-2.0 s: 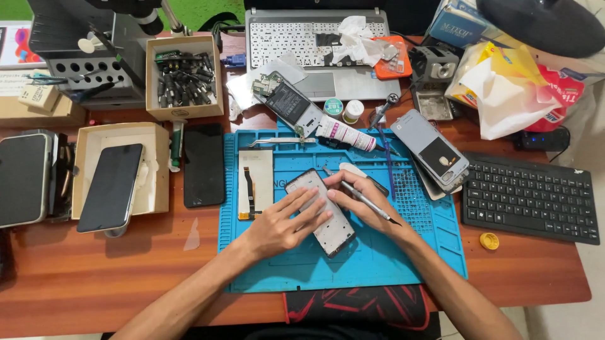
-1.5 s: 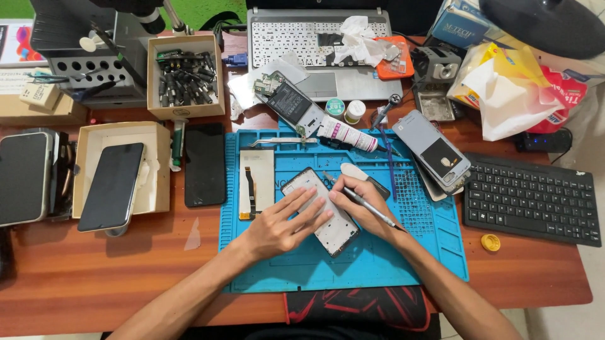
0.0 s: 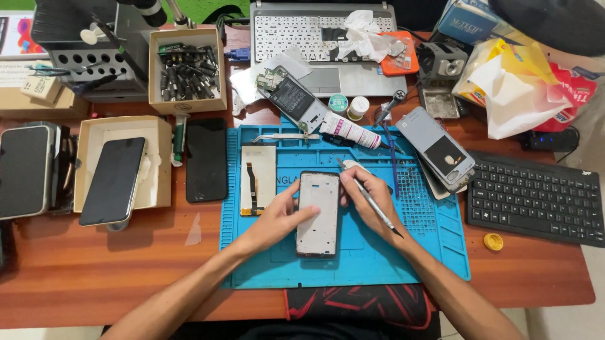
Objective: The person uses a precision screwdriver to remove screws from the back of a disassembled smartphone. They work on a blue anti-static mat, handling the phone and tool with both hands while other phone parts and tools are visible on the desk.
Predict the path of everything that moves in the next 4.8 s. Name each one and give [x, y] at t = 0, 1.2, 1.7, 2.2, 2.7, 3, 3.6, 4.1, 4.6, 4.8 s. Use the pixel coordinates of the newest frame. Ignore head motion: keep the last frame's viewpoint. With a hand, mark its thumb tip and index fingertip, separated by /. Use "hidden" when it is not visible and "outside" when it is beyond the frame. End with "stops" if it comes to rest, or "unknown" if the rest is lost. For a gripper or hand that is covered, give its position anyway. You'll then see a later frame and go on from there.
disassembled smartphone frame: [318, 214] [321, 216] [320, 217] [315, 204] [327, 203] [331, 197] [322, 205] [325, 212] [328, 217] [329, 218]
silver precision screwdriver: [372, 200] [365, 201] [359, 205] [358, 201] [366, 201] [374, 197] [362, 199] [362, 203] [357, 207] [358, 207]
left hand: [321, 210]/[318, 169] [321, 209]/[324, 173] [320, 206]/[317, 169] [314, 194]/[305, 163] [323, 212]/[304, 165] [313, 196]/[314, 172] [312, 198]/[315, 176] [317, 206]/[321, 185] [321, 212]/[327, 189] [320, 216]/[330, 191]
right hand: [344, 174]/[337, 188] [339, 179]/[337, 183] [334, 180]/[338, 188] [336, 180]/[341, 187] [335, 179]/[339, 184] [345, 171]/[344, 180] [337, 191]/[326, 177] [332, 189]/[328, 189] [333, 187]/[336, 194] [336, 192]/[336, 194]

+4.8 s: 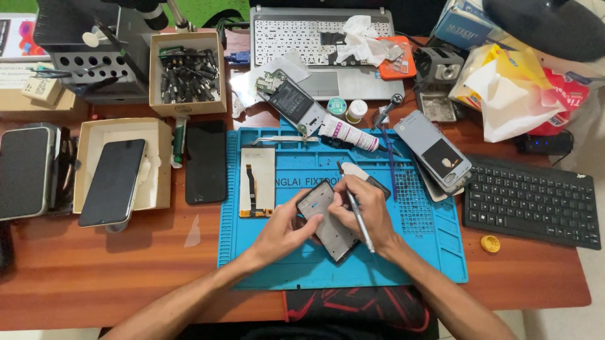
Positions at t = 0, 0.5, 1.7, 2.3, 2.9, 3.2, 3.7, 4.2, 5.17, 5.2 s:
disassembled smartphone frame: [328, 221] [326, 220] [316, 203] [326, 226] [323, 207] [321, 195] [313, 198] [314, 197] [316, 202] [316, 202]
silver precision screwdriver: [356, 211] [355, 212] [374, 195] [365, 202] [364, 200] [356, 186] [342, 189] [336, 184] stops
left hand: [320, 219]/[328, 194] [319, 216]/[328, 190] [306, 198]/[308, 176] [319, 217]/[325, 178] [319, 209]/[327, 165] [317, 195]/[318, 155] [305, 200]/[302, 164] [306, 196]/[300, 161] [305, 200]/[302, 166] [305, 200]/[302, 166]
right hand: [335, 195]/[335, 197] [339, 200]/[335, 197] [346, 174]/[339, 176] [333, 186]/[328, 187] [335, 174]/[333, 174] [329, 162]/[327, 162] [318, 170]/[315, 167] [317, 173]/[312, 163] [316, 171]/[317, 168] [316, 172]/[317, 168]

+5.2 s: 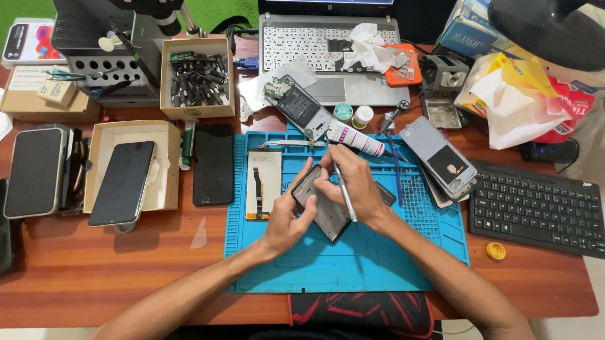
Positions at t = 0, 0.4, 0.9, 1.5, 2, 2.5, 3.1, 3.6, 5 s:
silver precision screwdriver: [343, 187] [343, 186] [343, 185] [352, 175] [347, 180] [342, 183] [346, 182] [349, 182] [344, 183]
right hand: [322, 173]/[322, 169] [325, 176]/[321, 170] [326, 180]/[321, 170] [338, 166]/[326, 161] [318, 169]/[319, 169] [323, 178]/[320, 169] [331, 181]/[323, 169] [321, 172]/[325, 180] [328, 188]/[323, 179]

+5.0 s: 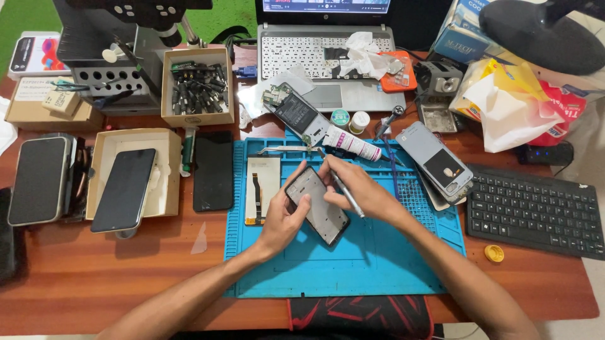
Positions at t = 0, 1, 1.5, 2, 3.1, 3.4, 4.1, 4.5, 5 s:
disassembled smartphone frame: [317, 206] [321, 207] [315, 212] [323, 214] [330, 218] [330, 218] [330, 218] [330, 218] [327, 207]
silver precision screwdriver: [342, 186] [375, 205] [380, 206] [373, 205] [379, 206] [375, 206] [375, 206] [377, 203] [382, 200]
LCD panel with flex cable: [263, 190] [263, 190] [263, 190] [263, 190] [273, 190] [270, 190] [266, 173] [271, 152] [276, 155]
left hand: [307, 198]/[305, 163] [320, 189]/[315, 175] [318, 187]/[321, 164] [347, 219]/[320, 175] [296, 178]/[263, 140] [289, 183]/[261, 143] [286, 169]/[253, 131] [287, 144]/[264, 114] [345, 213]/[321, 165]
right hand: [326, 191]/[322, 182] [341, 196]/[345, 197] [356, 190]/[353, 195] [347, 188]/[353, 198] [355, 190]/[369, 197] [355, 190]/[367, 200] [353, 190]/[366, 200] [354, 191]/[366, 197] [351, 192]/[366, 194]

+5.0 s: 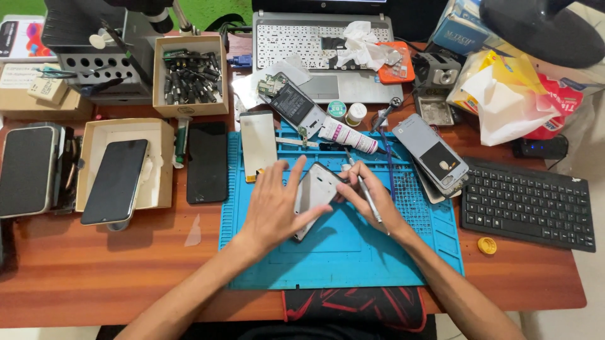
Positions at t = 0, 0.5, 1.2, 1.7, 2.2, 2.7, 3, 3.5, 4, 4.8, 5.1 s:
disassembled smartphone frame: [312, 200] [310, 201] [307, 204] [307, 204] [309, 201] [301, 193] stops
silver precision screwdriver: [367, 194] [368, 193] [364, 195] [364, 196] [364, 194] [373, 196] [363, 210] [365, 219] [358, 216] [367, 210] [368, 211]
left hand: [329, 207]/[305, 158] [333, 221]/[312, 175] [281, 169]/[267, 141] [262, 160]/[259, 130] [337, 222]/[318, 174] [315, 202]/[296, 162] [315, 202]/[295, 163] [318, 201]/[295, 164] stops
right hand: [336, 185]/[351, 187] [342, 180]/[355, 189] [339, 183]/[351, 190] [338, 184]/[351, 191] [339, 183]/[351, 188] [354, 176]/[351, 169] [335, 196]/[340, 192] [338, 199]/[342, 196] [337, 198]/[338, 196] [340, 191]/[343, 184] [339, 192]/[343, 189]

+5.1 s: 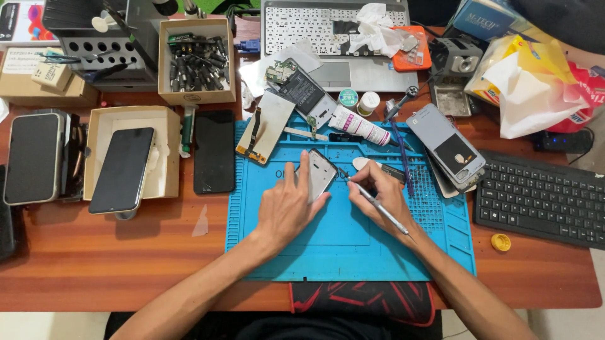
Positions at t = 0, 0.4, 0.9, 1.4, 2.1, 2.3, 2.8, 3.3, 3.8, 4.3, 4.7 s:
disassembled smartphone frame: [308, 186] [308, 187] [308, 184] [306, 186] [307, 186] [306, 186] [306, 187] [307, 190] [306, 191] [310, 199] [310, 199]
silver precision screwdriver: [378, 205] [377, 206] [370, 209] [374, 201] [377, 208] [376, 209] [368, 205] [374, 214] [361, 206] [369, 211] [367, 206]
left hand: [330, 192]/[305, 153] [329, 193]/[306, 154] [329, 192]/[305, 154] [327, 191]/[305, 153] [326, 191]/[305, 152] [326, 192]/[305, 152] [326, 194]/[306, 153] [325, 198]/[311, 159] [323, 199]/[311, 160] [325, 212]/[320, 168] [323, 212]/[320, 170]
right hand: [349, 184]/[353, 182] [349, 182]/[352, 183] [344, 185]/[350, 185] [344, 176]/[345, 178] [346, 185]/[348, 185] [345, 187]/[348, 185] [342, 189]/[346, 187] [345, 193]/[350, 193] [334, 185]/[337, 187] [340, 191]/[346, 194] [337, 187]/[342, 187]

